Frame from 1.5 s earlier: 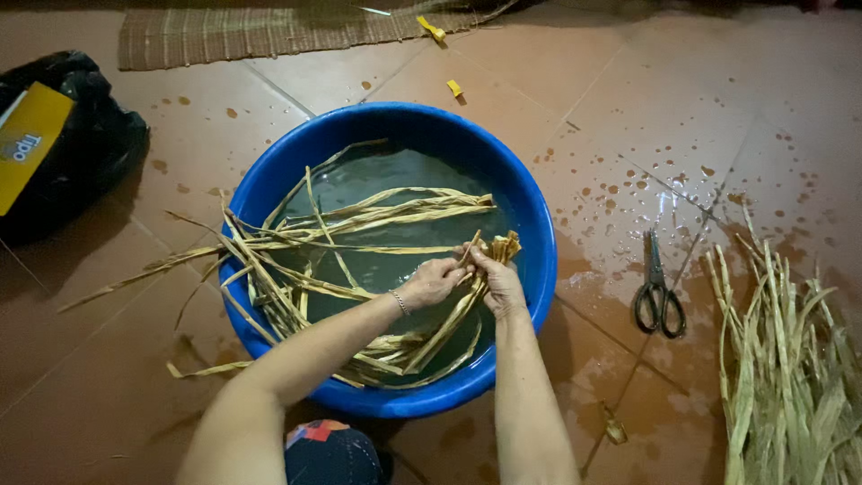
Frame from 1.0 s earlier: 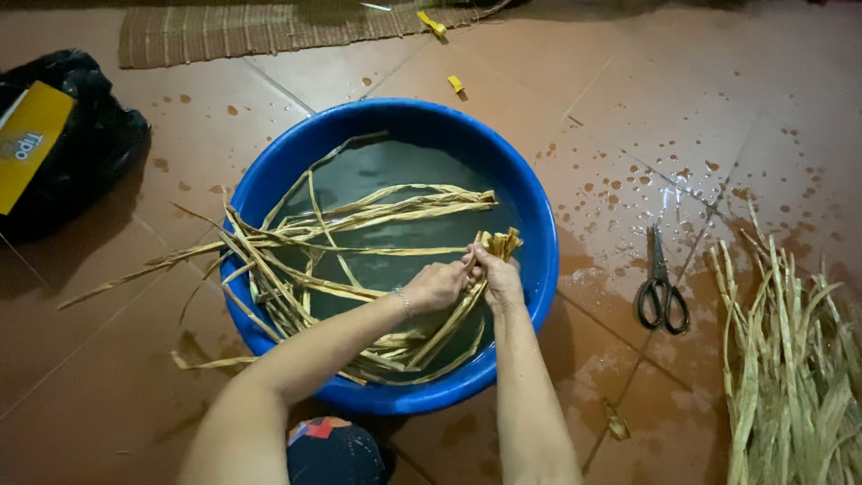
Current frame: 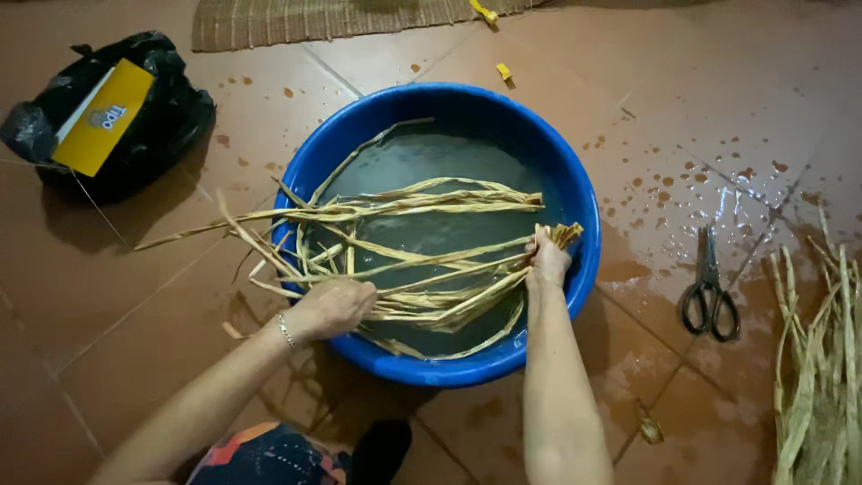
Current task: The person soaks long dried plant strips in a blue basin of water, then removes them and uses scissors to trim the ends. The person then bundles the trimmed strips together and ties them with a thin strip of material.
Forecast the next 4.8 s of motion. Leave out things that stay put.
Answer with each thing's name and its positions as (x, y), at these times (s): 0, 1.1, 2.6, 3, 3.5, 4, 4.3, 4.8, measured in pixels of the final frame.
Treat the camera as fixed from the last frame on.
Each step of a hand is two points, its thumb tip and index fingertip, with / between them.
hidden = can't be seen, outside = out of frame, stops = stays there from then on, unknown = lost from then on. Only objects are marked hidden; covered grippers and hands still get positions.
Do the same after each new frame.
thick bundle of dried plant strips: (438, 303) (446, 334) (450, 325) (456, 316) (444, 285) (460, 262) (446, 300) (443, 304)
left hand: (370, 301)/(363, 302) (458, 245)/(455, 252) (508, 243)/(507, 260) (490, 269)/(484, 275) (392, 282)/(385, 290) (353, 270)/(347, 274) (351, 285)/(351, 281) (488, 226)/(488, 201)
right hand: (539, 226)/(541, 228) (515, 241)/(522, 246) (514, 238)/(512, 235) (529, 238)/(532, 234) (551, 217)/(550, 214) (608, 197)/(606, 208) (563, 211)/(558, 225) (519, 239)/(524, 237)

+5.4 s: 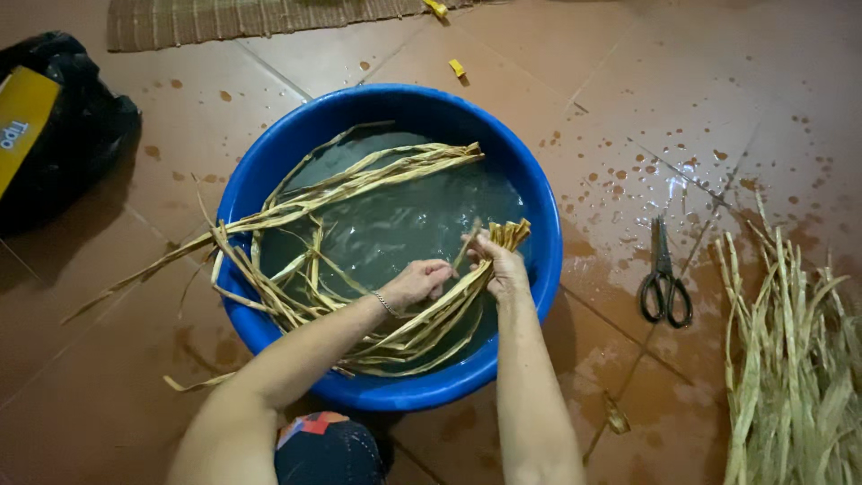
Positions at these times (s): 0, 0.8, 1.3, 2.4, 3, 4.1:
thick bundle of dried plant strips: (418, 327) (425, 313) (462, 274) (534, 288) (539, 268) (444, 282)
left hand: (450, 272)/(454, 280) (453, 267)/(453, 278) (408, 273)/(403, 276) (429, 298)/(433, 290) (348, 265)/(348, 266) (371, 306)/(391, 260)
right hand: (482, 236)/(479, 232) (498, 231)/(499, 231) (582, 213)/(576, 218) (684, 237)/(668, 250) (775, 227)/(747, 257) (526, 220)/(526, 218)

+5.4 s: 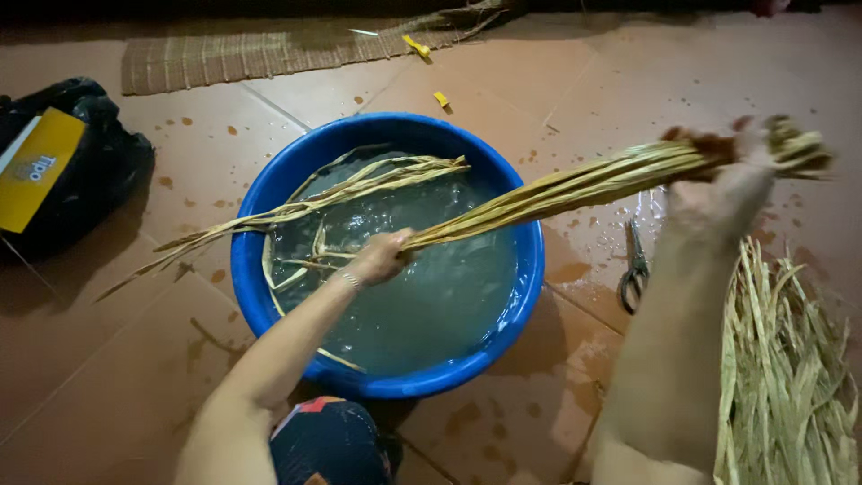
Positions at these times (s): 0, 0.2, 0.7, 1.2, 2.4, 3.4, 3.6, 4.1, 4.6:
thick bundle of dried plant strips: (566, 191) (581, 199) (621, 248) outside hidden hidden hidden hidden hidden
thin bundle of dried plant strips: (343, 191) (343, 191) (343, 191) (343, 191) (358, 210) (364, 288) (352, 292) (367, 296) (361, 303)
left hand: (420, 253)/(413, 243) (404, 263)/(396, 260) (369, 296)/(367, 289) (667, 270)/(764, 214) (374, 232)/(359, 178) (394, 297)/(382, 263) (422, 267)/(420, 246) (423, 263)/(419, 261) (403, 244)/(386, 212)
right hand: (761, 124)/(742, 130) (768, 138)/(747, 140) outside/(854, 220) outside (735, 388)/(718, 383) (443, 259)/(443, 260) stops

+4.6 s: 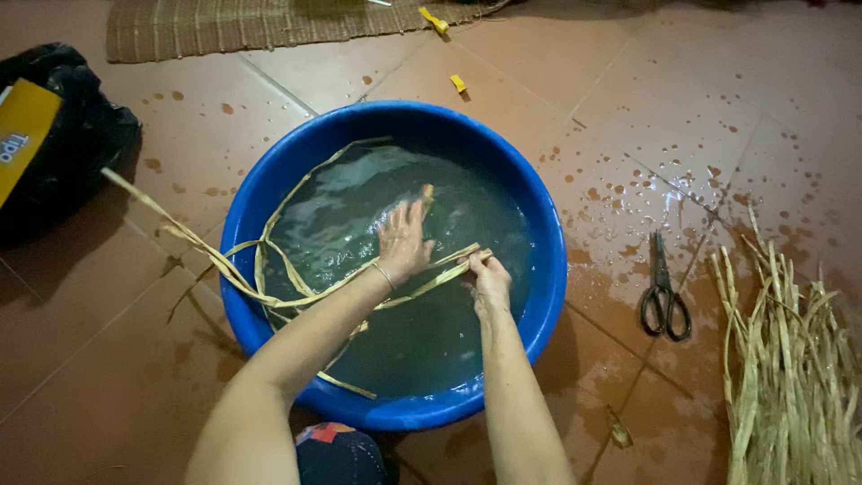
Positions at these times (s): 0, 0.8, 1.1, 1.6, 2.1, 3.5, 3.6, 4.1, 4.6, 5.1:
thin bundle of dried plant strips: (384, 299) (371, 315) (380, 310) (387, 324) (481, 330) (392, 347) (395, 342) (387, 345) (403, 364) (403, 372)
left hand: (433, 235)/(417, 200) (477, 273)/(469, 284) (484, 276)/(475, 281) (496, 308)/(485, 313) (461, 344)/(449, 345) (432, 225)/(421, 217) (435, 218)/(425, 215) (434, 282)/(436, 280) (468, 275)/(461, 285) (471, 282)/(463, 294)
right hand: (473, 253)/(469, 252) (487, 252)/(475, 256) (516, 231)/(506, 235) (587, 228)/(585, 232) (720, 268)/(713, 267) (474, 263)/(469, 257) (482, 256)/(478, 251) (513, 243)/(501, 237) (472, 261)/(472, 266) (481, 266)/(479, 276)

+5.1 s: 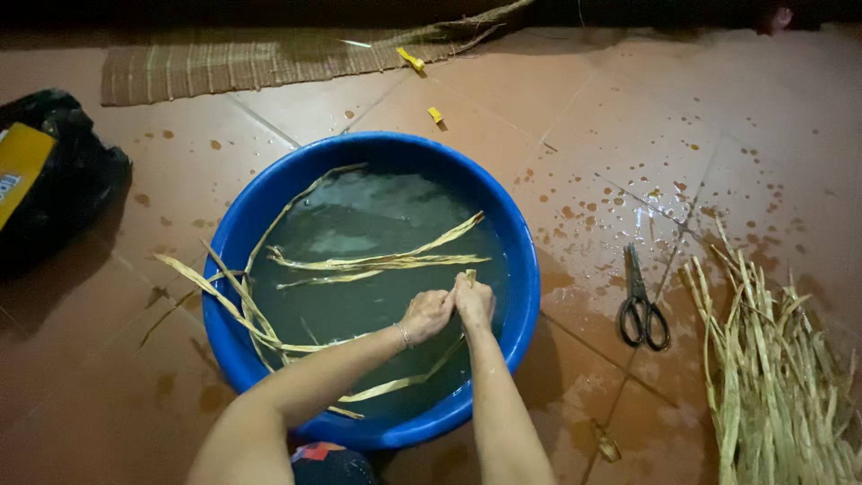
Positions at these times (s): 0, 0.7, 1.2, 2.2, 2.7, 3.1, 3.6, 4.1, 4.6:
thin bundle of dried plant strips: (391, 384) (386, 372) (374, 356) (427, 312) (404, 360) (398, 396) (398, 400) (381, 402) (394, 389)
left hand: (453, 294)/(447, 308) (453, 300)/(449, 314) (436, 334)/(427, 337) (325, 318)/(321, 322) (296, 308)/(290, 303) (361, 329)/(353, 315) (356, 359)/(347, 352) (434, 260)/(433, 268) (403, 313)/(398, 313)
right hand: (461, 278)/(461, 289) (476, 265)/(468, 271) (519, 243)/(508, 251) (623, 249)/(608, 251) (488, 256)/(488, 257) (456, 282)/(459, 272) (454, 289)/(461, 289) (433, 286)/(434, 283) (445, 287)/(453, 286)

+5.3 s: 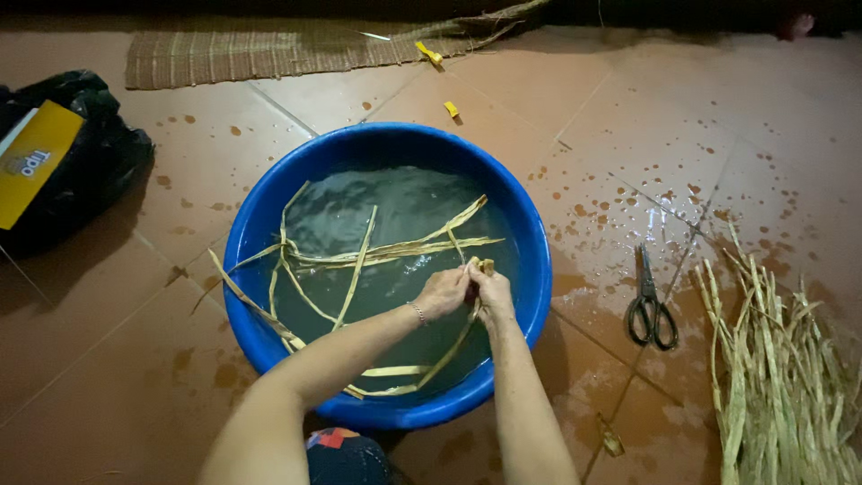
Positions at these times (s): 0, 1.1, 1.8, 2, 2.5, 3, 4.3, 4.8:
thin bundle of dried plant strips: (397, 377) (453, 294) (454, 281) (461, 277) (403, 301) (391, 326) (414, 300) (406, 361)
left hand: (470, 271)/(468, 281) (418, 311)/(407, 310) (321, 273)/(321, 274) (294, 261)/(316, 236) (351, 350)/(342, 337) (449, 265)/(449, 279) (384, 283)/(376, 284) (422, 324)/(419, 319)
right hand: (472, 264)/(465, 266) (619, 236)/(608, 242) (642, 248)/(633, 253) (646, 242)/(636, 249) (481, 264)/(477, 265) (453, 265)/(449, 259) (505, 241)/(509, 247) (470, 277)/(468, 277)

